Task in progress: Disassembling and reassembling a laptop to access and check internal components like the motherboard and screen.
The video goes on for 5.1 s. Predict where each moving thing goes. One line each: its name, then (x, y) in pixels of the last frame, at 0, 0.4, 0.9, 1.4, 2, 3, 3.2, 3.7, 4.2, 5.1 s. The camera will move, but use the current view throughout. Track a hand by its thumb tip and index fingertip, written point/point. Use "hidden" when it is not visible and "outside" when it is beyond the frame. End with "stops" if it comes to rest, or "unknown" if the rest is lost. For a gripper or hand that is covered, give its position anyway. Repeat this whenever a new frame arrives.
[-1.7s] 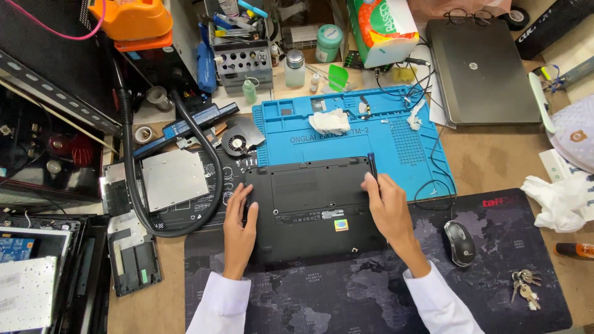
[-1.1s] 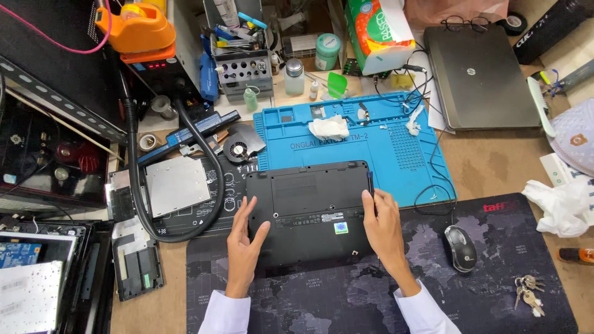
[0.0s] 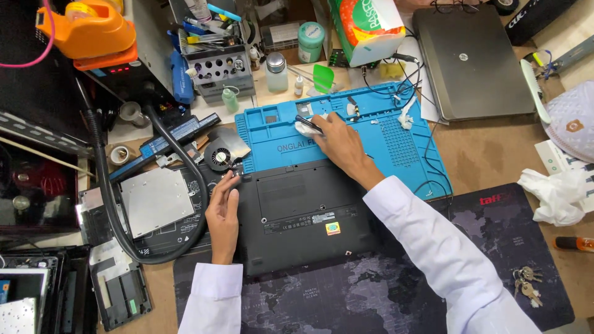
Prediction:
black precision screwdriver with blue cap: (310, 124) (367, 83) (375, 98) (367, 169) (304, 196) (248, 218) (244, 217) (251, 218) (236, 215) (245, 223)
small crumpled white tissue: (307, 128) (363, 87) (365, 99) (372, 101) stops
left hand: (235, 191)/(238, 177) (237, 190)/(242, 177) (237, 190)/(241, 176) (245, 195)/(245, 178) (256, 220)/(259, 202) (266, 223)/(266, 213) stops
right hand: (316, 136)/(314, 126) (374, 98)/(376, 91) (374, 108)/(374, 97) (370, 179)/(367, 171) (304, 199)/(325, 177) (248, 221)/(251, 218) (244, 222)/(242, 218) (244, 225)/(252, 218) (239, 230)/(236, 222) (242, 231)/(237, 220)

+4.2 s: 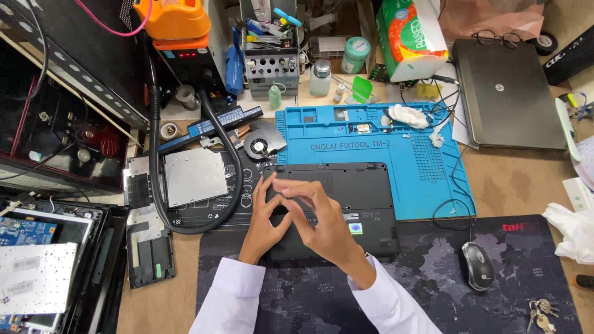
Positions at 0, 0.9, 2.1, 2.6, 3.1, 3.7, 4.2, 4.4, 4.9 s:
black precision screwdriver with blue cap: (282, 190) (287, 199) (363, 189) (360, 191) (360, 191) (336, 197) (350, 184) (354, 182) (361, 184)
black wired computer mouse: (477, 266) (477, 266) (477, 266) (477, 266) (477, 266) (477, 266) (456, 260) (455, 261) (461, 262)
left hand: (293, 215)/(290, 207) (291, 214)/(294, 204) (293, 205)/(291, 204) (288, 138)/(288, 139) (295, 106)/(294, 111) (325, 210)/(335, 200) (356, 196)/(358, 190) (356, 194)/(358, 187) (359, 198)/(365, 187)
right hand: (281, 205)/(281, 196) (282, 207)/(281, 195) (379, 182)/(404, 174) (374, 183)/(397, 171) (372, 185)/(396, 173) (392, 233)/(408, 215) (445, 264)/(464, 248) (444, 264)/(460, 248) (446, 265)/(457, 248)

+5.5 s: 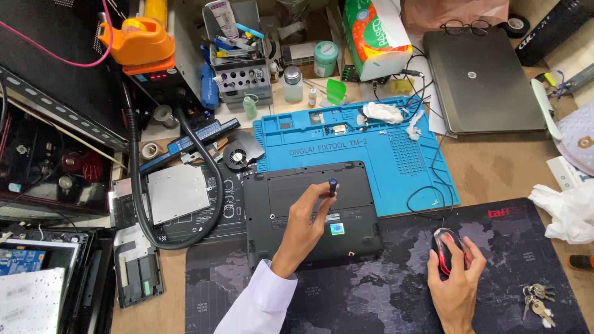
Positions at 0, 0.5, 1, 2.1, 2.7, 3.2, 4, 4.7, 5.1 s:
left hand: (334, 201)/(337, 187) (332, 200)/(339, 188) (332, 200)/(338, 188) (338, 203)/(341, 195) (337, 203)/(341, 195) (338, 204)/(343, 195) (333, 206)/(339, 199) stops

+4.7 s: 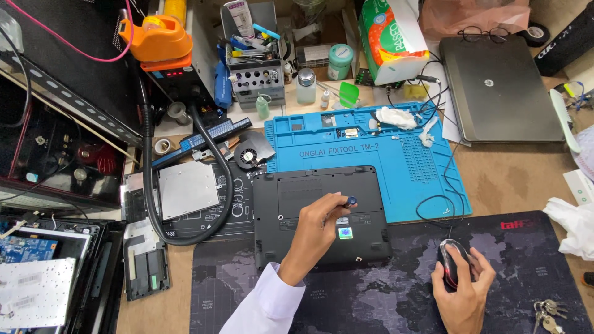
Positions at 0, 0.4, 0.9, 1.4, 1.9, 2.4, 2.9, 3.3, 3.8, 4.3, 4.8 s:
black precision screwdriver with blue cap: (348, 202) (348, 201) (346, 201) (345, 202) (343, 201) (338, 202) (332, 201) (333, 203) (330, 199) (337, 199) (348, 192)
black wired computer mouse: (453, 263) (451, 263) (451, 264) (450, 263) (456, 262) (456, 259) (458, 260) (470, 256) (464, 252) stops
left hand: (343, 209)/(353, 204) (340, 209)/(352, 204) (340, 208)/(350, 205) (339, 210)/(349, 204) (350, 207)/(337, 210) (348, 209)/(345, 196) (338, 209)/(351, 200) (339, 209)/(353, 200) (336, 206)/(349, 195) (353, 203)/(345, 209) (344, 225)/(337, 202)
right hand: (439, 267)/(447, 249) (440, 267)/(445, 250) (438, 267)/(444, 250) (435, 268)/(444, 250) (441, 267)/(452, 248) (441, 265)/(454, 248) (444, 265)/(452, 249) (457, 258)/(468, 243) (446, 246)/(466, 228) (333, 211)/(335, 186) (354, 186)/(355, 168)

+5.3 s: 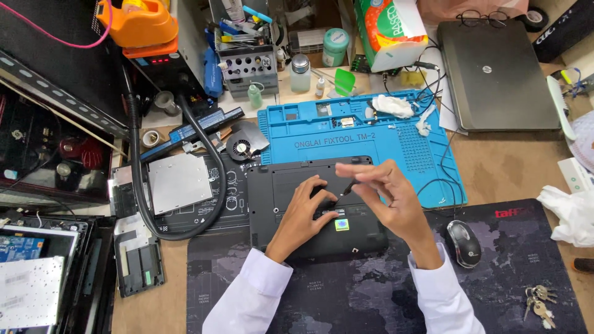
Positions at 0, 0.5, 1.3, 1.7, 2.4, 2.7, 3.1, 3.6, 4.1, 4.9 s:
black precision screwdriver with blue cap: (349, 187) (343, 187) (340, 185) (348, 182) (357, 171) (379, 161) (354, 178) (353, 178) (353, 175) (341, 165)
left hand: (338, 215)/(335, 203) (335, 210)/(333, 205) (333, 208)/(333, 202) (333, 209)/(333, 203) (331, 204)/(330, 205) (327, 198)/(325, 201) (316, 188)/(317, 200) (275, 129)/(274, 130) (275, 115)/(272, 115) (271, 178)/(272, 170)
right hand: (355, 188)/(359, 185) (346, 198)/(350, 191) (343, 194)/(343, 179) (346, 189)/(355, 174) (363, 172)/(381, 150) (395, 144)/(413, 130) (354, 156)/(360, 140) (354, 157)/(360, 141) (354, 155)/(358, 138) (355, 150)/(372, 134)

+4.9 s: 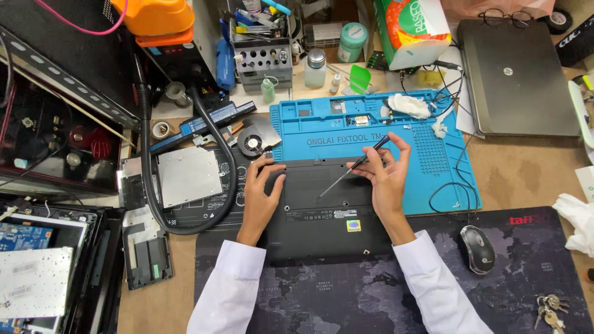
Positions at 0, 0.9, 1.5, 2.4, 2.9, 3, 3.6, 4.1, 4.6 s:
black precision screwdriver with blue cap: (355, 165) (280, 146) (278, 146) (277, 146) (278, 149) (278, 147) stops
right hand: (371, 150)/(389, 135) (279, 149)/(277, 136) (267, 152)/(275, 141) (278, 150)/(276, 140) (273, 152)/(280, 144) (280, 147)/(281, 140) (278, 152)/(276, 142) (279, 148)/(278, 137) (281, 146)/(279, 134)

